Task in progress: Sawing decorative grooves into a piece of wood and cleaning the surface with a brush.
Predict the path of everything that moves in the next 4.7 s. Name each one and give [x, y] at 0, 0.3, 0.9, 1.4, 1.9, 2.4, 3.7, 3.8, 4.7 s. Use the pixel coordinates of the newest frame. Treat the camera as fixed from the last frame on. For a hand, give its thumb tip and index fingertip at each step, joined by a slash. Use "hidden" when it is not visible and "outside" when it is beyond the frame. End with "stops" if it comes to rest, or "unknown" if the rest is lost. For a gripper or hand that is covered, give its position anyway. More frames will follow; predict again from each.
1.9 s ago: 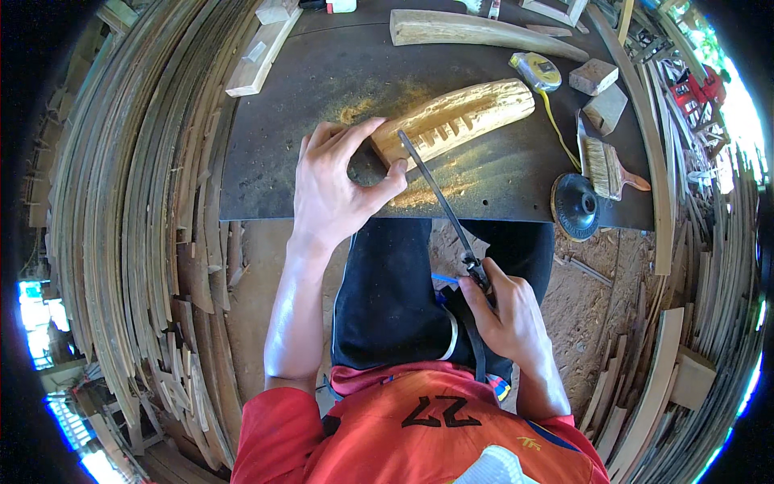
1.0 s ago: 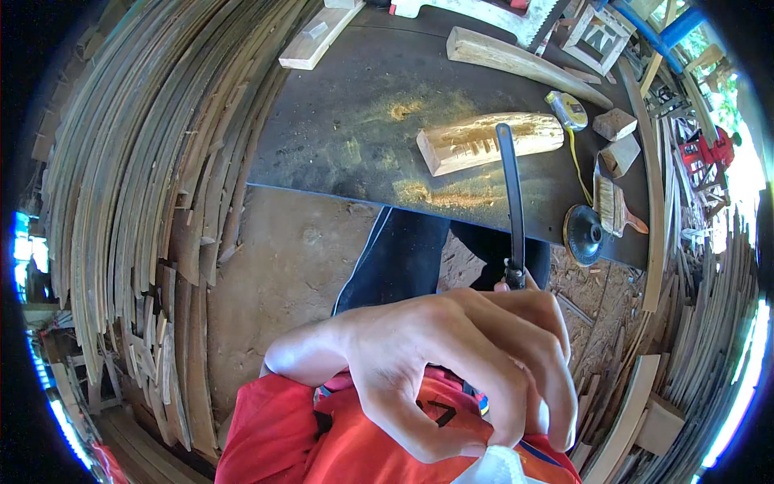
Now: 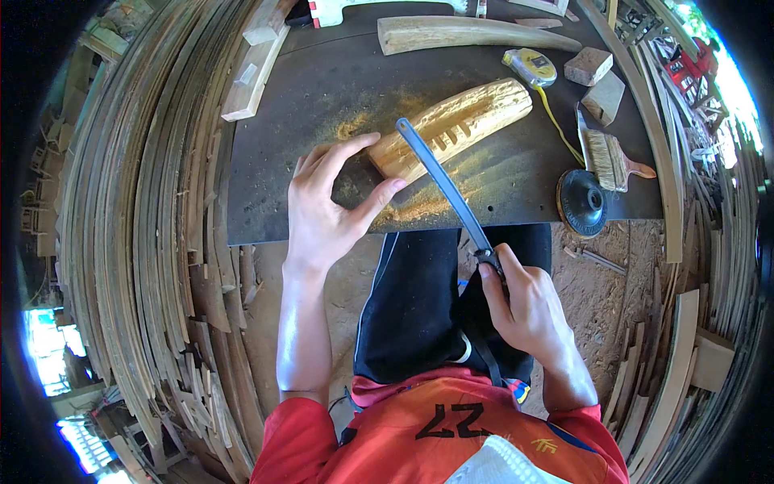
small hand saw with black handle: [462, 213] [447, 213] [424, 176] [419, 166] [446, 214] [426, 179] [446, 180] stops
right hand: [481, 274]/[493, 265] [474, 275]/[489, 273] [448, 231]/[468, 234] [444, 231]/[463, 234] [464, 269]/[482, 267] [448, 238]/[468, 242] [463, 244]/[477, 247] [463, 242]/[477, 244] [456, 242]/[474, 247]

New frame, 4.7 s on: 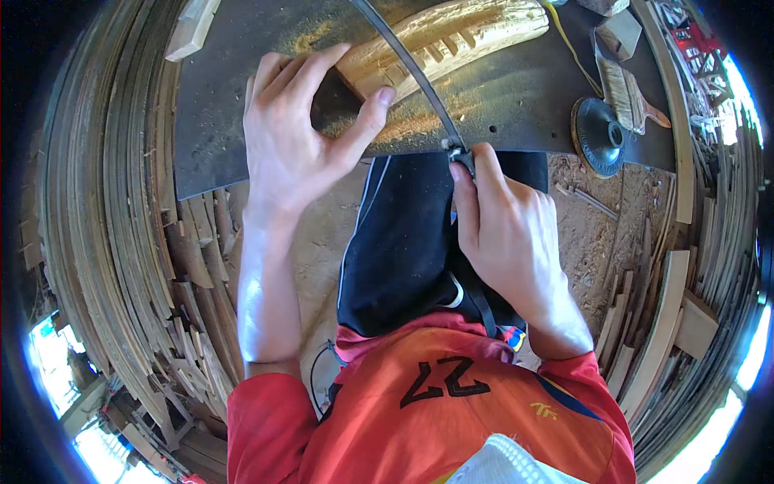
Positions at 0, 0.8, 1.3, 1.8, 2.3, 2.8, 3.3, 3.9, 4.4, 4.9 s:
small hand saw with black handle: [433, 99] [430, 96] [427, 95] [445, 92] [431, 86] [502, 226] [447, 169] [453, 127] [424, 95] [421, 88]
curved wood piece with grooves: [443, 42] [440, 44] [442, 43] [468, 66] [456, 55] [471, 53] [460, 45] [467, 45] [466, 48] [457, 48]
left hand: [375, 92]/[345, 48] [385, 94]/[352, 47] [388, 92]/[350, 54] [410, 111]/[380, 47] [404, 94]/[358, 50] [400, 94]/[355, 57] [395, 105]/[355, 50] [395, 105]/[351, 55] [394, 109]/[354, 55] [385, 85]/[345, 46]
right hand: [451, 171]/[474, 177] [452, 161]/[477, 169] [446, 159]/[470, 161] [450, 164]/[473, 166] [442, 154]/[466, 156] [508, 290]/[521, 289] [459, 250]/[482, 242] [478, 199]/[488, 173] [448, 168]/[466, 174] [445, 150]/[461, 151]

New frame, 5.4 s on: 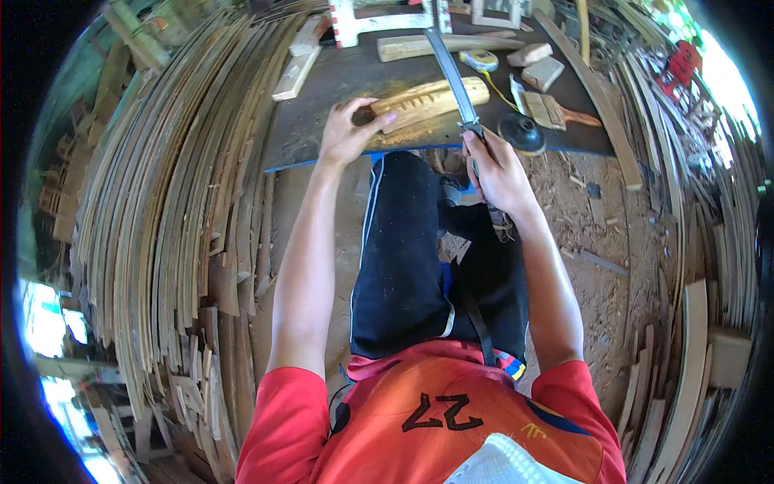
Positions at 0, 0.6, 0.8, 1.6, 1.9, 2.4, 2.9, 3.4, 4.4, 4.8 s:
small hand saw with black handle: [461, 97] [473, 111] [469, 109] [410, 128] [405, 128] [403, 124] [407, 136] [413, 137] [410, 131] [420, 135]
left hand: [390, 119]/[374, 103] [393, 122]/[372, 107] [401, 124]/[378, 107] [393, 132]/[371, 108] [392, 136]/[372, 108] [392, 137]/[373, 107] [389, 139]/[372, 112] [389, 139]/[370, 112] [387, 141]/[370, 113] [388, 129]/[378, 105]
right hand: [462, 135]/[465, 157] [478, 147]/[477, 169] [475, 150]/[474, 168] [428, 164]/[441, 164] [424, 163]/[437, 165] [420, 161]/[434, 165] [421, 171]/[434, 168] [427, 169]/[437, 173] [423, 161]/[426, 180] [433, 169]/[439, 178]

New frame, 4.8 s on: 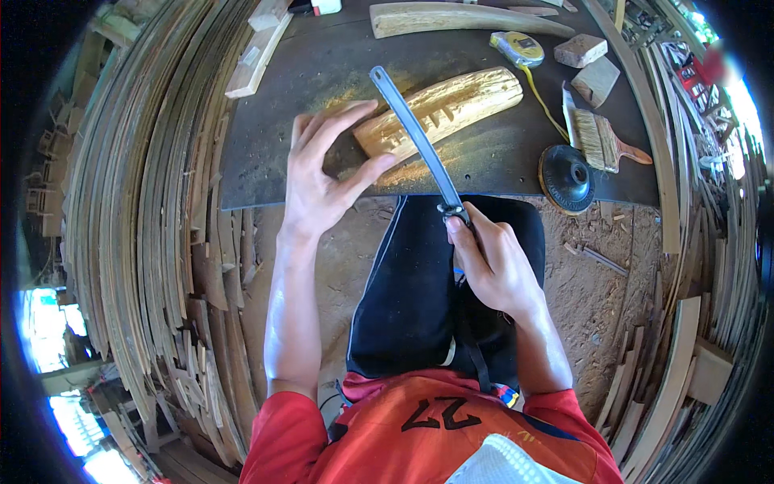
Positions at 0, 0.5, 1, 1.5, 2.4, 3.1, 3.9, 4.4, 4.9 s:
small hand saw with black handle: [435, 167] [467, 174] [427, 180] [420, 154] [418, 160] [416, 161] [435, 173] [422, 159] [437, 173]
left hand: [390, 158]/[375, 121] [298, 120]/[280, 100] [392, 163]/[368, 114] [390, 162]/[371, 116] [391, 165]/[366, 118] [379, 162]/[368, 114] [386, 161]/[372, 116] [385, 161]/[368, 116] [395, 165]/[374, 119]
right hand: [450, 227]/[455, 230] [468, 238]/[473, 252] [446, 231]/[463, 232] [437, 204]/[452, 210] [428, 202]/[437, 214] [425, 205]/[441, 214] [431, 212]/[441, 225] [433, 202]/[441, 216] [439, 211]/[444, 226]

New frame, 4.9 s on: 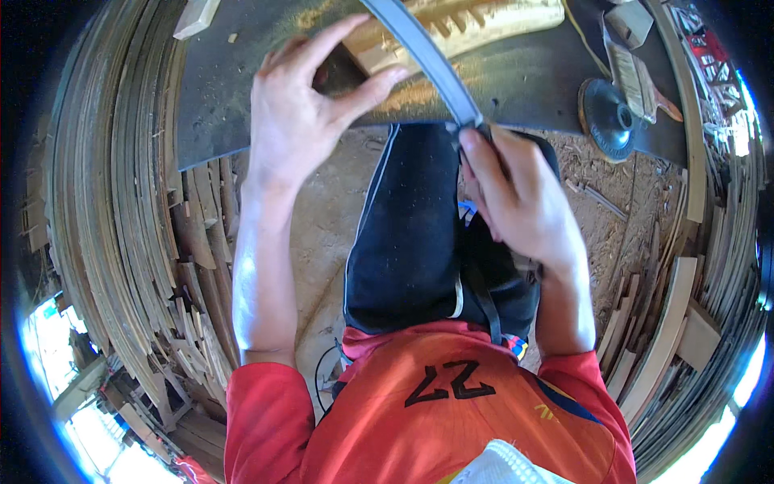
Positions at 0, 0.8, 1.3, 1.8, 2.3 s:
small hand saw with black handle: [450, 87] [437, 69] [445, 92] [439, 83] [441, 65]
right hand: [455, 138]/[459, 156] [447, 121]/[452, 140] [467, 155]/[456, 144] [463, 150]/[459, 163] [458, 140]/[467, 150]

